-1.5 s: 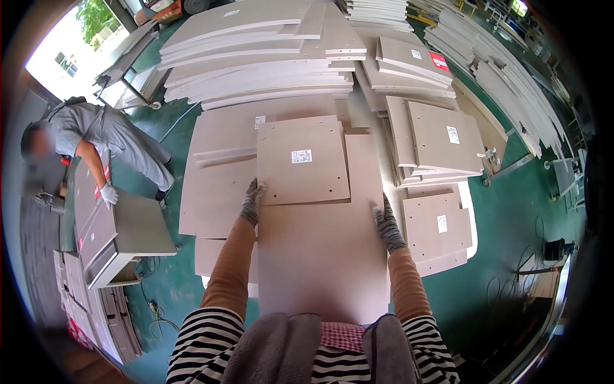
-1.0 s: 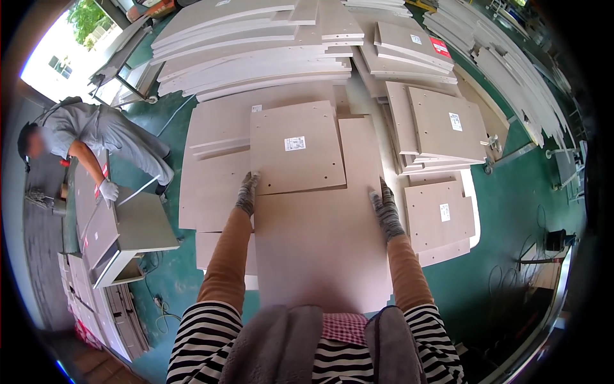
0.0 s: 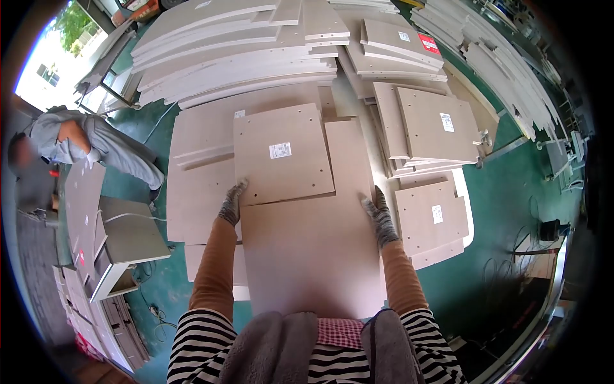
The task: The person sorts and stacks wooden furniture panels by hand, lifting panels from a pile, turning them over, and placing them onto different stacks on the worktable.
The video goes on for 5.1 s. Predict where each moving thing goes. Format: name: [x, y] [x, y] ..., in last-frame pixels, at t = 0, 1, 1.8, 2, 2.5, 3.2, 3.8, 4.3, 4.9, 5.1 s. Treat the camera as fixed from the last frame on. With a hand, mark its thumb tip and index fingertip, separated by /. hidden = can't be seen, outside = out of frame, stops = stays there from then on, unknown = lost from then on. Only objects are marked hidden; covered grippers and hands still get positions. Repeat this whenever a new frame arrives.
large L-shaped wooden panel: [313, 238] [323, 240] [322, 260] [323, 265] [321, 265] [318, 249] [321, 240] [328, 258] [317, 257] [315, 250]
left hand: [245, 181]/[251, 182] [254, 265]/[262, 259] [252, 283]/[260, 281] [252, 291]/[260, 287] [253, 294]/[261, 289] [256, 280]/[261, 282] [268, 286]/[260, 273] [278, 314]/[269, 298] [270, 309]/[261, 292] [263, 317]/[266, 305]
right hand: [362, 198]/[375, 187] [372, 269]/[384, 252] [367, 293]/[385, 273] [372, 304]/[386, 286] [375, 305]/[387, 291] [370, 289]/[390, 274] [377, 278]/[385, 261] [384, 294]/[392, 278] [373, 292]/[388, 271] [375, 288]/[386, 270]

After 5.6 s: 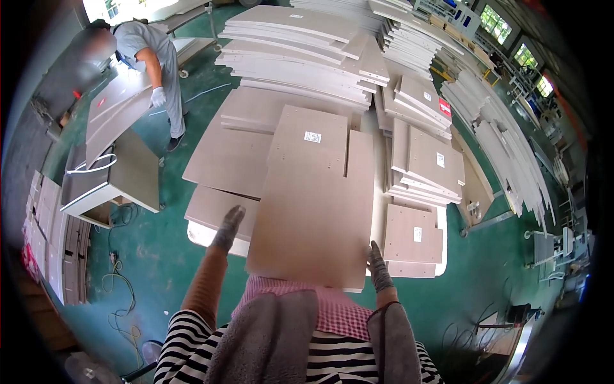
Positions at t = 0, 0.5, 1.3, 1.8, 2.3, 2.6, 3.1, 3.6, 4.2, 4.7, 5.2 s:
large L-shaped wooden panel: [315, 213] [319, 208] [313, 205] [316, 210] [320, 210] [319, 209] [322, 207] [331, 204] [384, 178] [428, 143] [419, 139]
left hand: [242, 209]/[240, 208] [281, 126]/[275, 128] [282, 139]/[279, 143] [281, 146]/[283, 153] [280, 149]/[283, 155] [274, 171]/[276, 175] [272, 196]/[272, 194] [279, 207]/[273, 195] [322, 168]/[321, 159] [393, 152]/[390, 140] [386, 145]/[385, 136]
right hand: [371, 250]/[372, 242] [362, 193]/[373, 186] [363, 191]/[371, 191] [363, 189]/[367, 187] [362, 194]/[369, 191] [368, 222]/[370, 223] [367, 224]/[375, 219] [372, 225]/[375, 216] [421, 239]/[416, 223] [464, 178]/[462, 171] [456, 171]/[457, 166]

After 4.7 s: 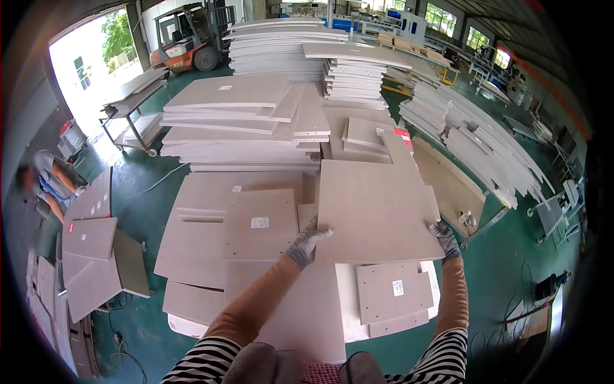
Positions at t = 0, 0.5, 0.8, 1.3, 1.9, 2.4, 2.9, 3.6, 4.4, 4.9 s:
large L-shaped wooden panel: [376, 204] [374, 191] stops
second large L-shaped wooden panel: [302, 307] [302, 307] [302, 307] [281, 295] [259, 306] [259, 332] [233, 333] [233, 333] [255, 327] [245, 324]
square drilled panel with white label: [261, 225] [261, 225] [261, 225] [261, 225] [261, 225] [261, 225] [255, 245] [269, 252] [371, 197] [373, 202]
left hand: [332, 231]/[329, 214] [337, 212]/[333, 201] [236, 241]/[222, 231] [231, 300]/[231, 301] [222, 331]/[232, 332] [224, 350]/[234, 350] [204, 289]/[199, 284] [182, 301]/[193, 300] [224, 340]/[231, 337] [222, 337]/[229, 335]
right hand: [430, 225]/[429, 215] [425, 211]/[426, 204] [388, 262]/[390, 251] [335, 301]/[330, 305] [319, 310]/[320, 311] [290, 304]/[304, 281] [261, 278]/[269, 257] [307, 282]/[306, 273] [379, 218]/[393, 207] [248, 225]/[255, 210]

